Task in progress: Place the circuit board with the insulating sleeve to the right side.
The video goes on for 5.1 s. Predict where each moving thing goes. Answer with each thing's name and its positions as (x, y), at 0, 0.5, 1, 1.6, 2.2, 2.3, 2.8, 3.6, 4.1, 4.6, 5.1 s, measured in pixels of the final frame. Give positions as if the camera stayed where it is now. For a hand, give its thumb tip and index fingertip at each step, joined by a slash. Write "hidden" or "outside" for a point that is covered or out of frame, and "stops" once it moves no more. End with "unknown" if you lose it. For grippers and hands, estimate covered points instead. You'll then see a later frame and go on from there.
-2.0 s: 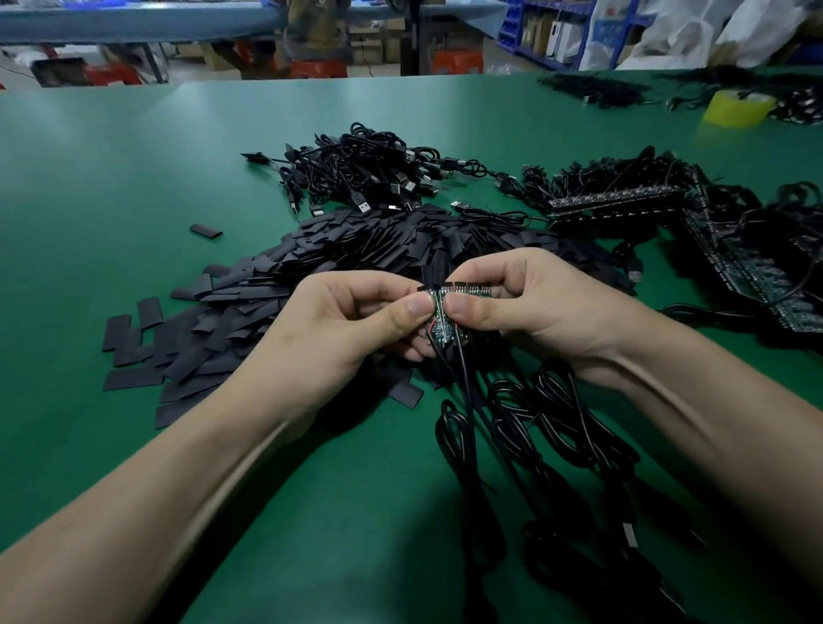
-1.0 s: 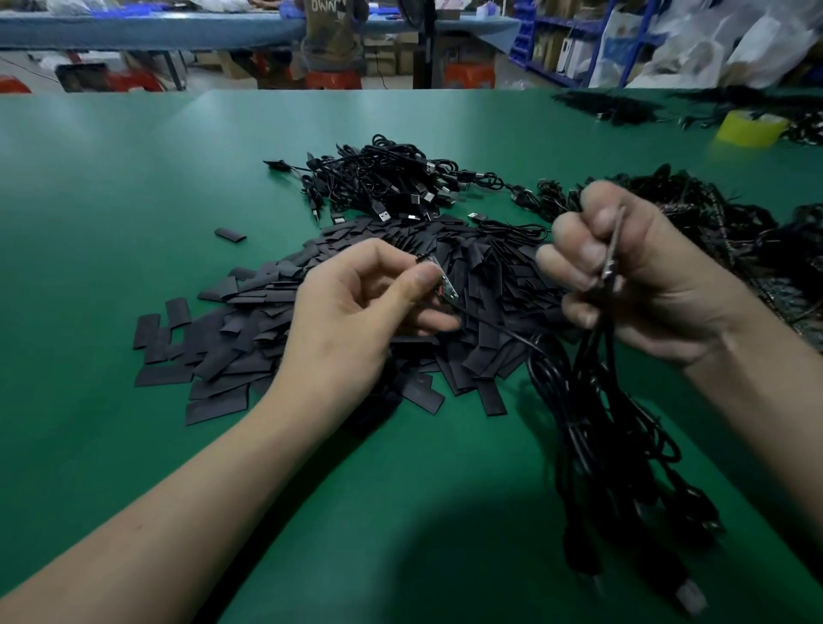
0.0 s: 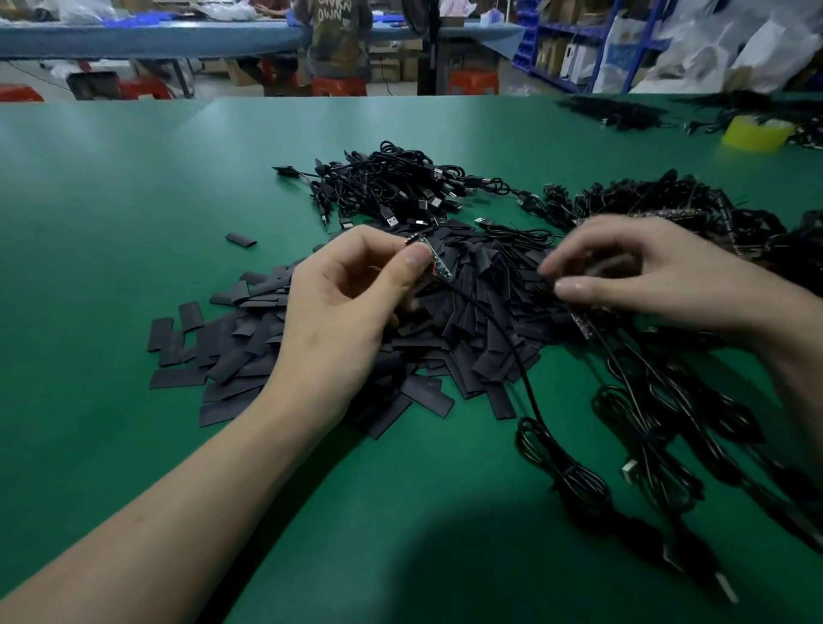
small circuit board with black USB cable: (435, 260) (472, 281) (461, 284) (475, 281) (472, 313) (473, 322) (476, 346) (469, 317) (465, 300) (471, 304) (475, 297)
black insulating sleeve: hidden hidden (441, 310) (430, 284) (435, 306) (437, 314) (444, 341) (436, 316) (431, 306) (445, 310) (451, 302)
left hand: (423, 251)/(421, 270) (457, 332)/(438, 330) (454, 307)/(457, 302) (434, 295)/(433, 269) (442, 311)/(442, 286) (445, 321)/(448, 294) (450, 352)/(452, 324) (456, 325)/(458, 297) (454, 309)/(454, 284) (462, 317)/(458, 289) (460, 305)/(459, 280)
right hand: (560, 287)/(544, 279) (482, 290)/(492, 333) (462, 309)/(468, 337) (490, 287)/(512, 329) (481, 315)/(522, 352) (480, 325)/(522, 360) (486, 350)/(516, 376) (484, 321)/(488, 319) (480, 314)/(481, 306) (482, 314)/(484, 308) (487, 307)/(490, 301)

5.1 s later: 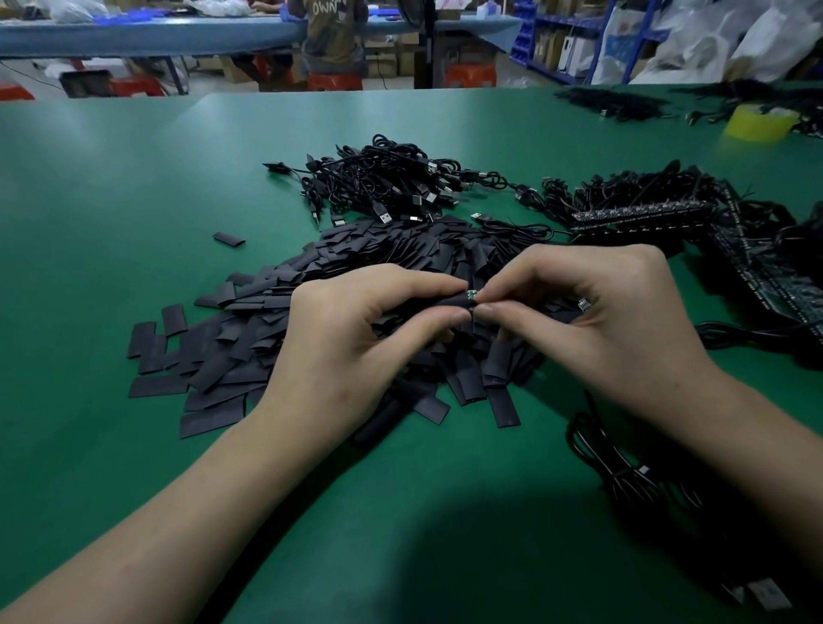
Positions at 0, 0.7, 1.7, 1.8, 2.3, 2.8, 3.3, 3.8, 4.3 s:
small circuit board with black USB cable: (469, 297) (468, 301) (472, 294) (472, 298) (465, 295) (462, 299) (454, 305) (463, 319) (457, 311)
black insulating sleeve: (444, 302) (440, 306) (446, 293) (447, 294) (441, 273) (449, 281) (446, 289) (458, 305) (454, 297)
left hand: (453, 306)/(452, 279) (462, 318)/(452, 280) (452, 300)/(448, 255) (455, 306)/(455, 253) (430, 287)/(422, 254) (448, 291)/(434, 260) (461, 326)/(440, 260) (476, 343)/(454, 279) (469, 329)/(456, 273)
right hand: (482, 307)/(485, 301) (483, 303)/(486, 297) (498, 293)/(466, 299) (491, 304)/(460, 309) (483, 310)/(467, 301) (479, 314)/(475, 307) (470, 319)/(462, 308) (474, 319)/(471, 309) (468, 321)/(467, 299)

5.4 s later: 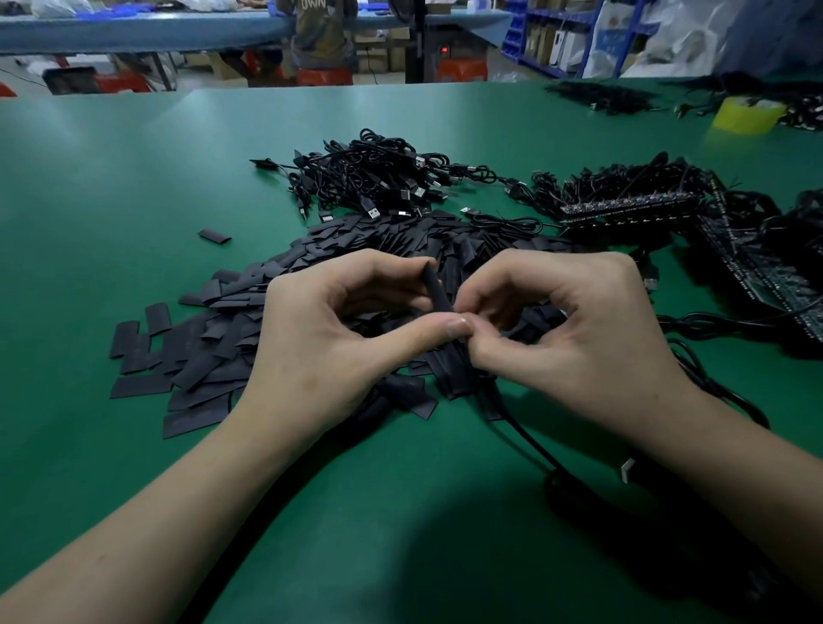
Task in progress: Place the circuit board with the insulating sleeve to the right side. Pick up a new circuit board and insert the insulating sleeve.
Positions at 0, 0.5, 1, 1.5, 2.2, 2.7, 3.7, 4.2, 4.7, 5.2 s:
small circuit board with black USB cable: (442, 302) (449, 318) (468, 321) (468, 320) (466, 317) (417, 277) (341, 228) (326, 200) (318, 96) (309, 148)
black insulating sleeve: (436, 289) (444, 305) (464, 305) (463, 303) (462, 305) (409, 267) (333, 220) (317, 199) (312, 99) (304, 151)
left hand: (459, 315)/(430, 267) (473, 339)/(429, 284) (489, 346)/(453, 260) (480, 332)/(445, 271) (479, 337)/(453, 270) (435, 289)/(397, 253) (362, 228)/(330, 206) (323, 211)/(309, 193) (385, 286)/(374, 259) (393, 292)/(384, 272)
right hand: (468, 322)/(465, 320) (453, 286)/(438, 323) (465, 286)/(431, 305) (457, 285)/(431, 306) (465, 299)/(438, 319) (449, 320)/(432, 331) (443, 352)/(438, 339) (470, 299)/(476, 326) (416, 98)/(430, 128) (396, 145)/(383, 136)

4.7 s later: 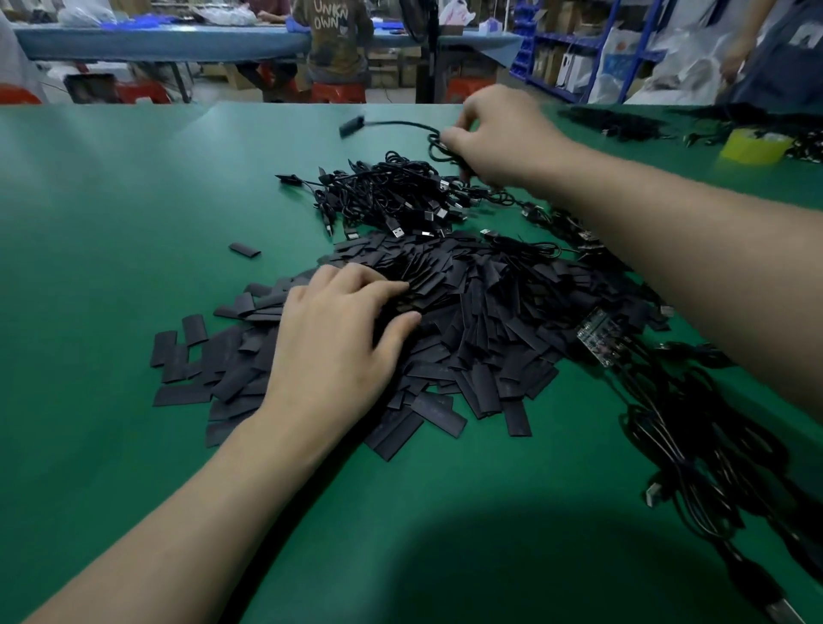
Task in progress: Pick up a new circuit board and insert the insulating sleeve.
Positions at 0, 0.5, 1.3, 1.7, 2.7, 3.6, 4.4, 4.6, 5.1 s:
small circuit board with black USB cable: (356, 125) (340, 170) hidden hidden hidden hidden hidden hidden hidden
circuit board strip with bunch of black cables: (602, 337) (602, 337) (597, 338) (505, 321) (616, 325) hidden (637, 325) stops
black insulating sleeve: (351, 127) (335, 172) hidden hidden hidden hidden hidden hidden hidden
small circuit board with black USB cable: hidden hidden hidden hidden (492, 335) (491, 267) (485, 290) (484, 300) (477, 328)
black insulating sleeve: hidden hidden hidden hidden hidden (465, 334) (454, 321) (439, 310) (445, 326)
left hand: (418, 307)/(405, 280) (425, 313)/(414, 292) (442, 318)/(433, 294) (487, 335)/(483, 342) (484, 340)/(489, 339) (474, 343)/(474, 312) (458, 329)/(453, 300) (442, 319)/(438, 294) (450, 331)/(446, 306)
right hand: (449, 130)/(460, 157) (423, 170)/(410, 160) (595, 336)/(605, 327) (504, 316)/(515, 314) (599, 344)/(597, 347) (488, 288)/(486, 327) (497, 295)/(477, 334) (496, 308)/(483, 347) (487, 330)/(504, 375)

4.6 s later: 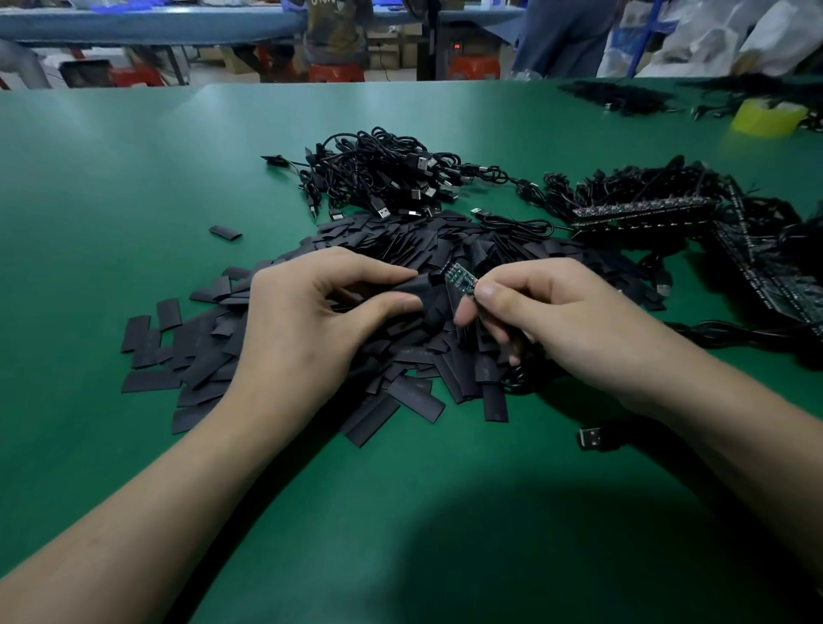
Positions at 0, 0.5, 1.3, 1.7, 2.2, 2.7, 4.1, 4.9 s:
small circuit board with black USB cable: (462, 278) (454, 307) (454, 301) (456, 294) (456, 300) (462, 296) (449, 296) (449, 294)
black insulating sleeve: (414, 288) (421, 305) (423, 302) (422, 298) (425, 302) (433, 296) (442, 278) (443, 279)
left hand: (417, 299)/(413, 271) (425, 311)/(422, 284) (433, 311)/(433, 286) (433, 306)/(433, 282) (440, 307)/(439, 282) (437, 300)/(442, 276) (467, 318)/(443, 250) (460, 316)/(445, 260)
right hand: (475, 285)/(461, 328) (464, 309)/(482, 357) (465, 306)/(469, 300) (470, 301)/(471, 294) (470, 305)/(468, 299) (482, 304)/(463, 308) (463, 303)/(455, 292) (467, 303)/(461, 298)

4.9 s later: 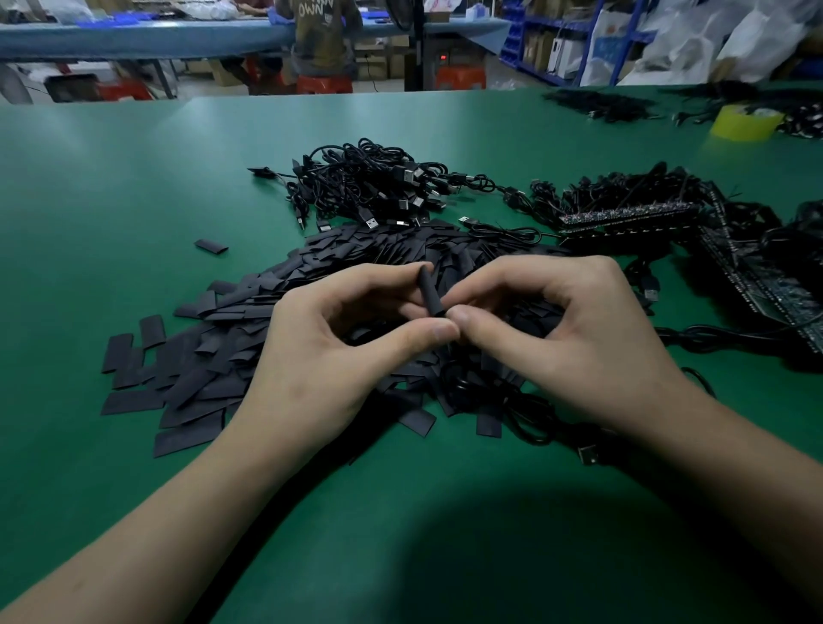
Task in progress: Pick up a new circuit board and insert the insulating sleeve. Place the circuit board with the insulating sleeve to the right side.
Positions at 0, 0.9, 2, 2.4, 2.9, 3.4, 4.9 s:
circuit board strip with bunch of black cables: hidden hidden (613, 311) (613, 311) (613, 311) (587, 325) (522, 279)
small circuit board with black USB cable: (436, 306) (449, 320) (363, 206) (331, 79) hidden hidden hidden
black insulating sleeve: (430, 291) (451, 298) (357, 211) (330, 79) hidden hidden hidden
left hand: (448, 328)/(432, 272) (446, 357)/(449, 262) (394, 278)/(345, 208) (402, 300)/(388, 243) (406, 298)/(396, 258) (410, 307)/(408, 269) (430, 304)/(444, 313)
right hand: (454, 315)/(448, 311) (461, 294)/(459, 323) (475, 179)/(476, 169) (353, 63)/(358, 51) (450, 173)/(458, 174) (579, 326)/(598, 328) (511, 275)/(508, 279)

